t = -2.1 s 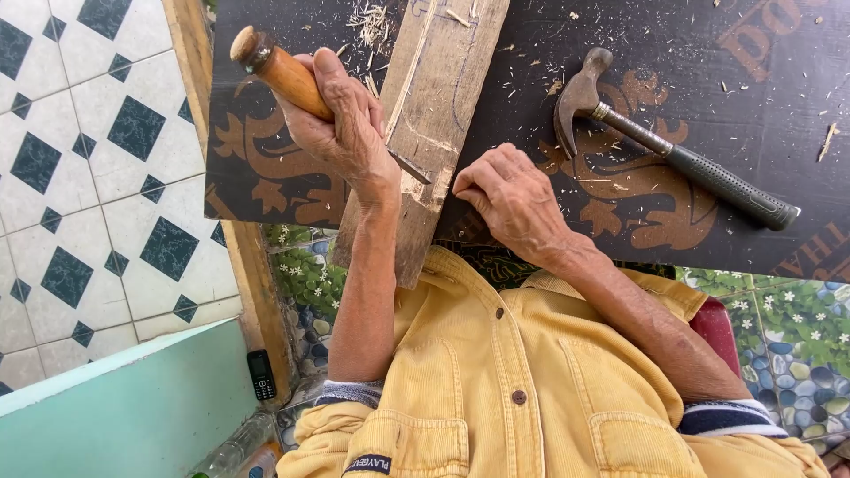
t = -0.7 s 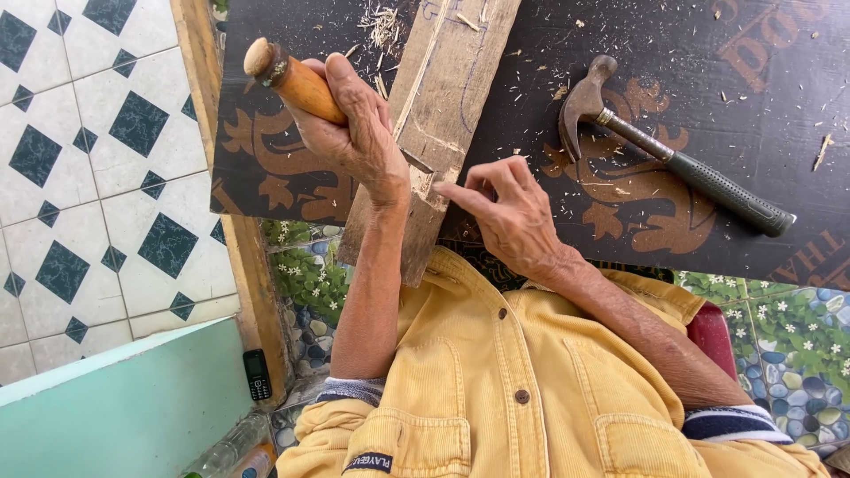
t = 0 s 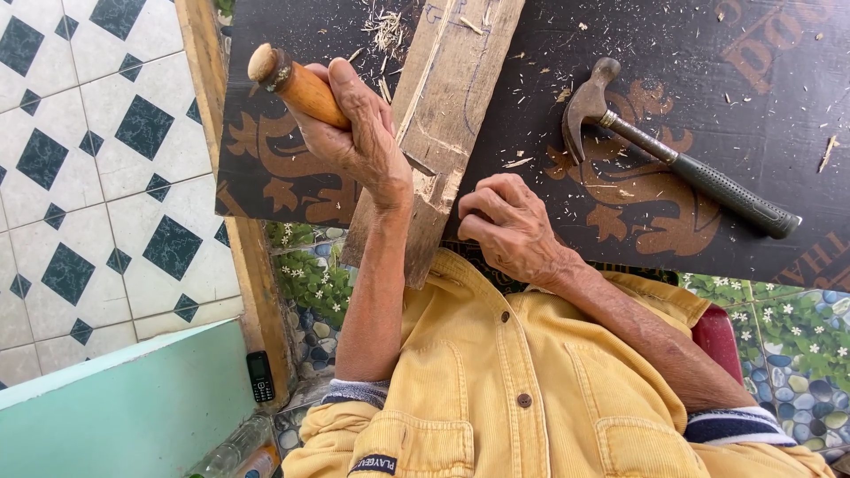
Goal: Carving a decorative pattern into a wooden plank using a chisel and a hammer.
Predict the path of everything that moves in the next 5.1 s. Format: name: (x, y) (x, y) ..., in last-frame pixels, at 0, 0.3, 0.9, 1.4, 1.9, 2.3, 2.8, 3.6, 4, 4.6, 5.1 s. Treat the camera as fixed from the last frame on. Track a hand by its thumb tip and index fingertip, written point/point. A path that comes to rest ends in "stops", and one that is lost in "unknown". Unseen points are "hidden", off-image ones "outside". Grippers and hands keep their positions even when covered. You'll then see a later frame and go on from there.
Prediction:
wooden-handled chisel: (329, 109) (344, 103) (339, 91) (335, 104) (338, 121) (338, 123) (338, 113) (338, 111) (265, 131) (347, 125) (368, 116)
left hand: (345, 78)/(338, 74) (365, 72)/(365, 73) (342, 63)/(351, 61) (331, 69)/(362, 113) (323, 85)/(360, 117) (322, 87)/(358, 118) (326, 85)/(354, 96) (344, 78)/(354, 86) (250, 100)/(283, 105) (357, 92)/(369, 93) (385, 84)/(388, 91)
right hand: (479, 210)/(466, 233) (479, 190)/(464, 206) (486, 186)/(458, 187) (491, 187)/(465, 186) (487, 191)/(461, 199) (493, 195)/(460, 204) (493, 190)/(475, 210) (500, 189)/(465, 172) (502, 170)/(480, 149) (495, 175)/(473, 166) (502, 185)/(471, 169)

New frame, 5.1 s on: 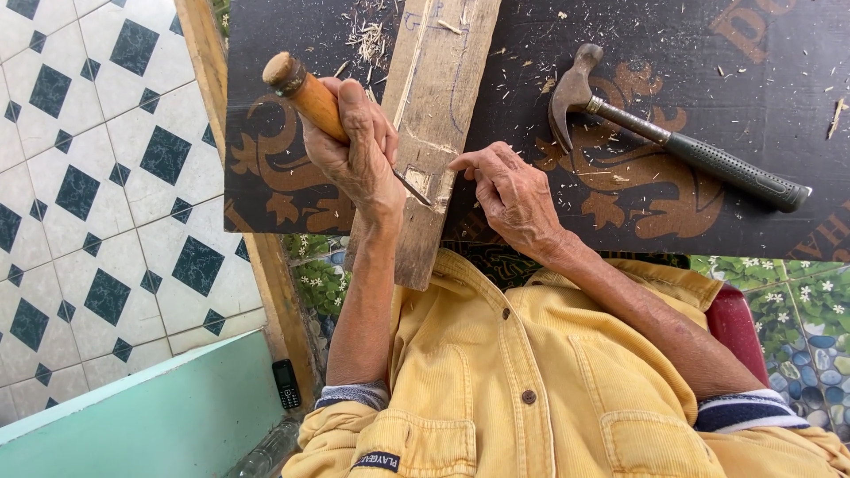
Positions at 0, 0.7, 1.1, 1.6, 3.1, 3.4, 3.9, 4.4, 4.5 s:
wooden-handled chisel: (340, 126) (340, 124) (339, 119) (353, 115) (380, 92) (378, 90) (422, 95) (416, 118) (465, 97)
carved wooden plank: (428, 122) (428, 122) (428, 122) (428, 122) (428, 122) (428, 122) (439, 135) (495, 116) (517, 117)
left hand: (351, 94)/(359, 100) (356, 96)/(361, 103) (358, 91)/(363, 98) (377, 100)/(378, 92) (406, 85)/(386, 50) (406, 76)/(392, 50) (453, 75)/(434, 61) (430, 92)/(444, 84) (489, 87)/(489, 74)
right hand: (488, 180)/(455, 167) (486, 174)/(454, 169) (486, 173)/(452, 168) (483, 171)/(450, 169) (582, 132)/(593, 84) (583, 117)/(597, 95) (445, 299)/(444, 262) (516, 294)/(513, 256) (532, 293)/(535, 257)

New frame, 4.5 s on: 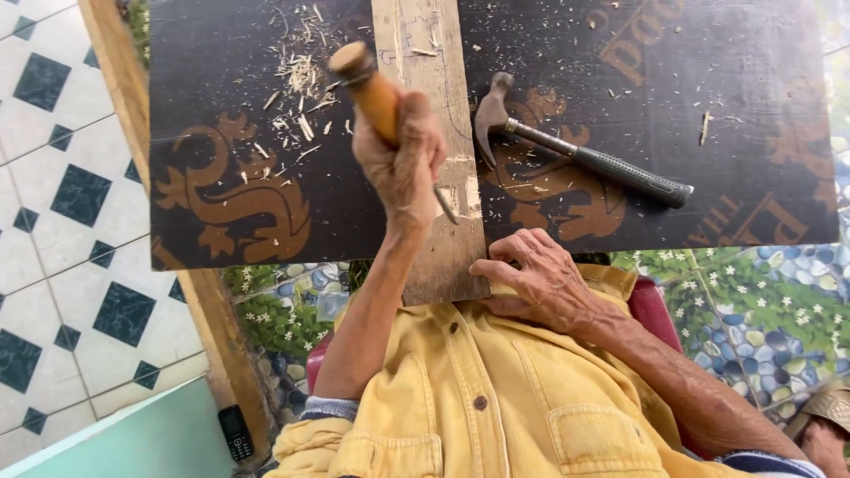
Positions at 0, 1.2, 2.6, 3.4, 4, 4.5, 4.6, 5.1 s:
wooden-handled chisel: (392, 122) (465, 122) (568, 202) (539, 122) (545, 130) (568, 169) (568, 166) (555, 155)
claw hammer: (571, 151) (571, 151) (571, 151) (571, 151) (571, 151) (571, 151) (571, 151) (599, 161)
carved wooden plank: (441, 138) (433, 145) (437, 143) (431, 152) (432, 154) (432, 137) stops
left hand: (412, 112)/(412, 101) (500, 108)/(471, 76) (603, 197)/(603, 185) (582, 121)/(575, 94) (591, 124)/(574, 119) (619, 184)/(604, 151) (613, 176)/(599, 148) (602, 165)/(587, 140)
right hand: (476, 301)/(475, 267) (484, 294)/(483, 268) (483, 298)/(476, 260) (484, 298)/(480, 267) (485, 297)/(479, 267) (513, 289)/(500, 264) (562, 215)/(575, 223) (596, 176)/(602, 169)

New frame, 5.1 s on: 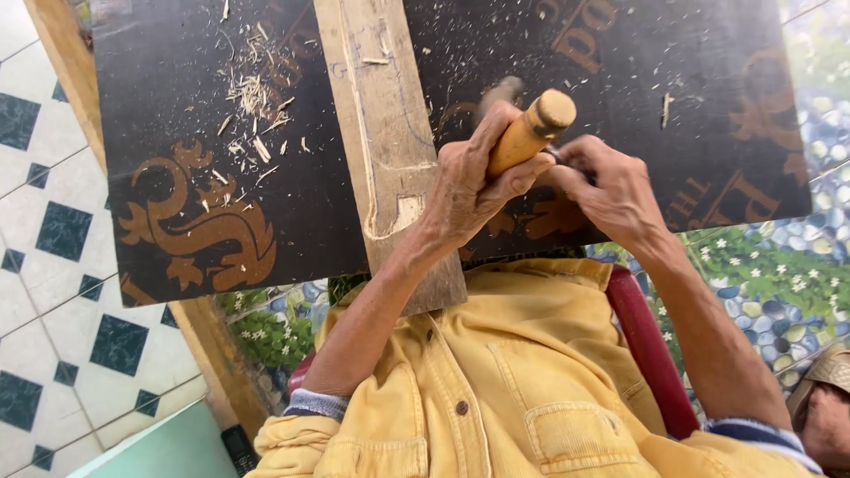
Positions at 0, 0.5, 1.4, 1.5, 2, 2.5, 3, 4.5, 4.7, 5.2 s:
wooden-handled chisel: (499, 159) (524, 179) (555, 215) (557, 215) (553, 212) (548, 195) (541, 196) (538, 201) (540, 203) (530, 237)
claw hammer: (558, 155) (663, 186) (695, 220) (672, 227) (685, 217) (709, 222) (691, 205) (659, 216) (684, 206) (608, 196)
left hand: (546, 165)/(529, 141) (560, 187)/(543, 169) (604, 225)/(582, 194) (601, 212)/(580, 193) (601, 211)/(575, 192) (591, 194)/(563, 178) (582, 191)/(557, 180) (583, 199)/(557, 183) (581, 200)/(557, 185) (554, 213)/(554, 224)
right hand: (556, 171)/(561, 163) (674, 230)/(666, 207) (703, 248)/(687, 245) (679, 252)/(662, 254) (702, 242)/(685, 248) (715, 232)/(685, 246) (699, 231)/(679, 230) (666, 235)/(651, 239) (692, 227)/(668, 237) (630, 224)/(632, 218)

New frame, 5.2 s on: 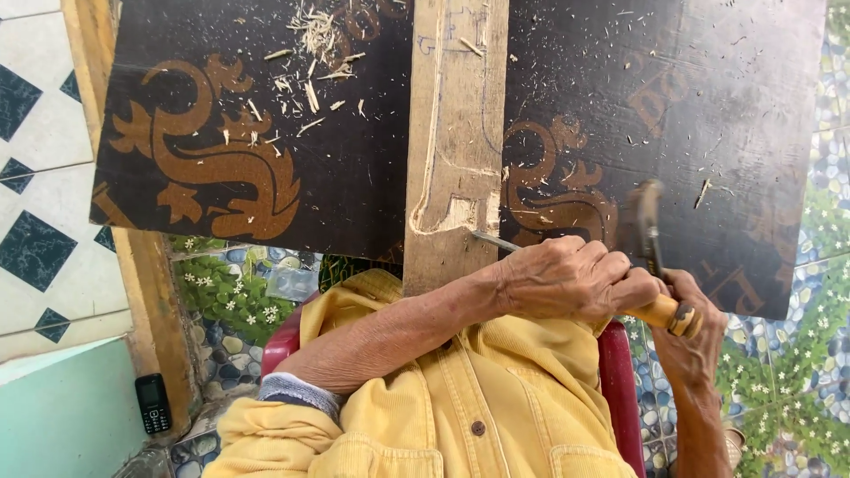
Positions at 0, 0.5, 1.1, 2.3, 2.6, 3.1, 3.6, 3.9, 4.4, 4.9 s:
wooden-handled chisel: (598, 283) (599, 269) (569, 174) (556, 173) (577, 189) (617, 274) (601, 210) (480, 131) (359, 114) (354, 113)
claw hammer: (653, 259) (635, 267) (632, 281) (633, 283) (634, 283) (631, 278) (634, 282) (646, 276) (654, 246) (654, 246)
left hand: (634, 268)/(627, 278) (629, 291)/(617, 270) (608, 189)/(597, 116) (588, 183)/(572, 117) (620, 203)/(604, 161) (655, 290)/(645, 271) (647, 225)/(635, 197) (488, 89)/(497, 139) (324, 51)/(352, 74) (319, 47)/(349, 71)
right hand: (652, 287)/(653, 281) (630, 293)/(650, 283) (618, 283)/(632, 282) (620, 284)/(634, 283) (619, 283)/(634, 283) (628, 295)/(634, 294) (619, 283)/(634, 285) (629, 272)/(642, 270) (573, 244)/(559, 225) (528, 251)/(509, 226)

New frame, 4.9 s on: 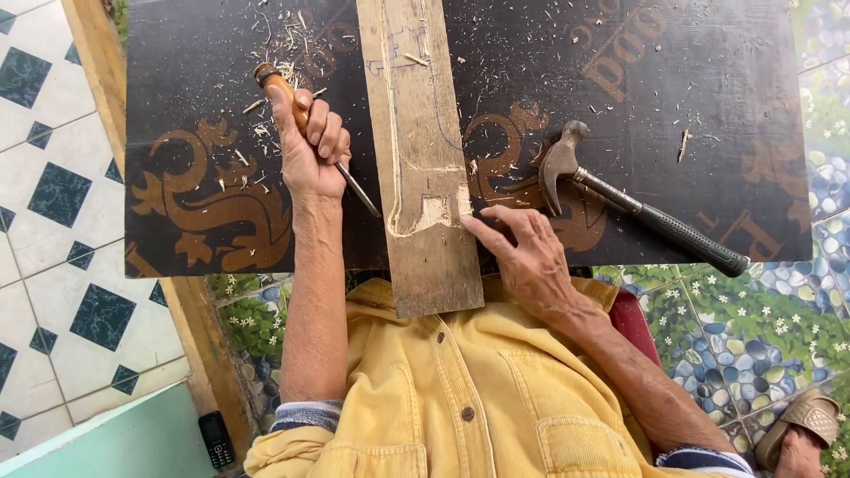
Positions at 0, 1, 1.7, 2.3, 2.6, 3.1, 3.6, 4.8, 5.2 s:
right hand: (501, 235)/(472, 214) (496, 237)/(473, 227) (495, 229)/(479, 205) (479, 219)/(470, 199) (477, 208)/(471, 207) (486, 213)/(476, 210) (487, 213)/(481, 211) (467, 216)/(467, 209) (457, 227)/(454, 219)

